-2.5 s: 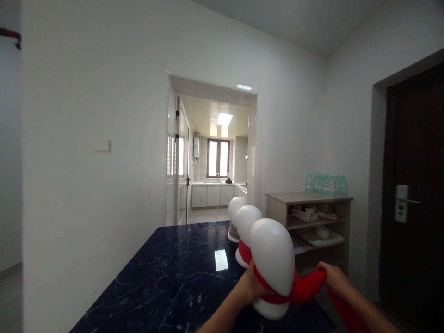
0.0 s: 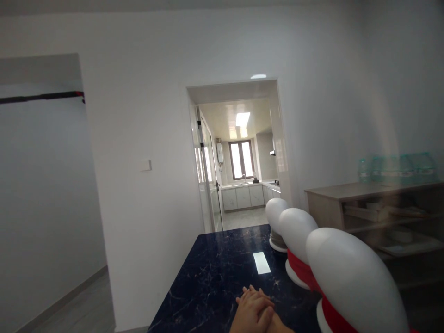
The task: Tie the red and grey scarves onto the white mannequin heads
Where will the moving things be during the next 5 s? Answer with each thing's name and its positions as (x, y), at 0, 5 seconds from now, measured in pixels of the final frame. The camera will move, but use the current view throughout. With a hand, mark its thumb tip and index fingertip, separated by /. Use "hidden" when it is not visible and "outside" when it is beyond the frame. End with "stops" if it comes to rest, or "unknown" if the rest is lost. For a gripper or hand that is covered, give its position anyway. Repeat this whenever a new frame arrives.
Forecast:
left hand: (270, 311)/(277, 310) (255, 287)/(260, 283)

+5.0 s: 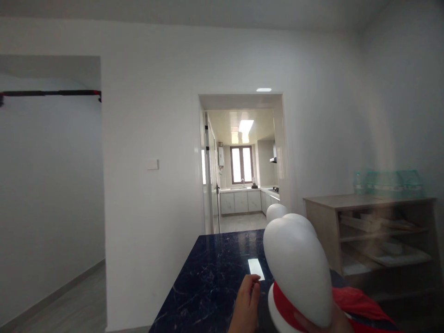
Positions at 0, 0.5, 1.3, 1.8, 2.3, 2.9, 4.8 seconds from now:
white mannequin head: hidden (245, 241) (243, 254) stops
red scarf: hidden (239, 264) (244, 283) (246, 281) (246, 281) (246, 282) (251, 294)
left hand: (258, 283)/(262, 281) (230, 271)/(227, 260) (247, 283)/(234, 262) (247, 284)/(234, 263) (248, 285)/(234, 263) (249, 283)/(235, 263) (249, 281)/(241, 270)

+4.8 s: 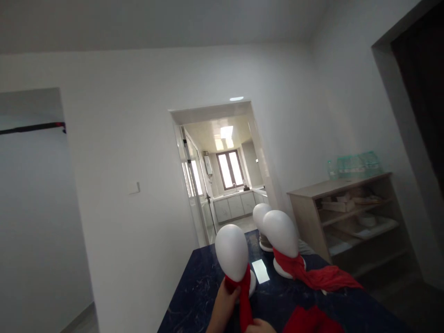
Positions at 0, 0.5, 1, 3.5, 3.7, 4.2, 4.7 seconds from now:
white mannequin head: (232, 256) (232, 256) (232, 256) (235, 264) (213, 264) (197, 268) (160, 274)
red scarf: (244, 296) (237, 300) (240, 296) (252, 304) (251, 300) (248, 294) (255, 313)
left hand: (240, 284)/(234, 275) (234, 288)/(232, 293) (244, 284)/(244, 291) (248, 284)/(233, 263) (228, 282)/(216, 266) (206, 279)/(208, 274) (177, 270)/(176, 272)

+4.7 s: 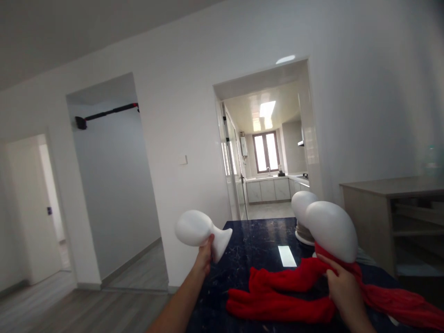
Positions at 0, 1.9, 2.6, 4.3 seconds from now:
white mannequin head: (201, 232) (228, 220) stops
red scarf: (284, 296) (278, 274) (290, 278) (274, 266)
left hand: (214, 234)/(213, 234) (249, 244)/(239, 242) (262, 254)/(262, 254) (280, 305)/(272, 282)
right hand: (326, 272)/(318, 259) (304, 281)/(289, 265) (321, 259)/(316, 258) (271, 232)/(273, 232)

